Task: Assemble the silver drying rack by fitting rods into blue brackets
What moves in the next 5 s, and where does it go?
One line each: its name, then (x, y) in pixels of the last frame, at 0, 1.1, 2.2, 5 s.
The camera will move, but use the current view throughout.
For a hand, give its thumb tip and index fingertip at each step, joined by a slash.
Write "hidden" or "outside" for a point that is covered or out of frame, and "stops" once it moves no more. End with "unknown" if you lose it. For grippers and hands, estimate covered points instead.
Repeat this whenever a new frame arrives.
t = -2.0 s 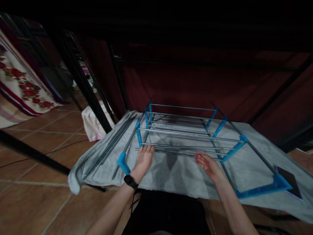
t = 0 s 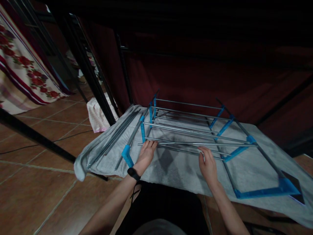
silver metal rod: (188, 144) (187, 167) (189, 150) (185, 175)
left hand: (152, 149)/(158, 142) (156, 179)/(157, 172) (149, 160)/(151, 157) (200, 180)/(208, 182)
right hand: (201, 155)/(197, 149) (193, 171)/(185, 165) (189, 152)/(183, 144) unknown

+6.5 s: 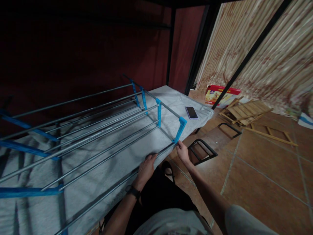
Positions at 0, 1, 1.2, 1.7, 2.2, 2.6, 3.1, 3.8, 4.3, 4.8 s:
silver metal rod: (139, 170) (140, 169) (140, 168) (140, 168) (140, 168) (138, 170) (138, 171) (134, 176) (130, 179) (131, 180)
silver rack with blue brackets: (112, 131) (112, 131) (112, 130) (113, 130) (113, 130) (112, 131) (113, 130) (108, 136) stops
right hand: (178, 147)/(174, 141) (178, 147)/(174, 142) (178, 147)/(174, 142) (178, 147)/(174, 143) (178, 145)/(174, 142) (175, 140)/(176, 144) (177, 139)/(175, 142) (177, 153)/(175, 149) (126, 177)/(119, 178) (110, 197)/(99, 205)

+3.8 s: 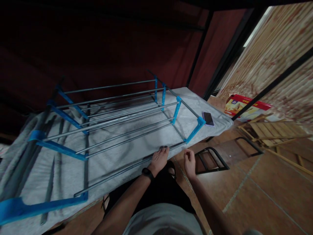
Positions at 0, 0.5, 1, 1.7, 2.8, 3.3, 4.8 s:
right hand: (186, 154)/(185, 149) (137, 162)/(131, 161) (120, 175)/(110, 179) (112, 185)/(111, 184) (110, 184)/(100, 183) (111, 186)/(102, 185) (118, 182)/(105, 184)

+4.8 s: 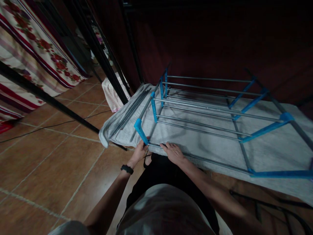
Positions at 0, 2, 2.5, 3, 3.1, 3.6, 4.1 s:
right hand: (169, 150)/(161, 145) (255, 179)/(257, 169) (254, 178)/(257, 168) (256, 178)/(254, 169) (257, 177)/(256, 168) (254, 170)/(252, 167) (250, 171)/(252, 174)

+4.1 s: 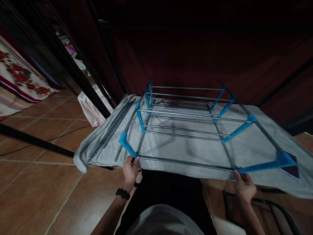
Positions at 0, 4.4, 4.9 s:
right hand: (237, 172)/(239, 174) (233, 173)/(236, 164) (237, 176)/(237, 165)

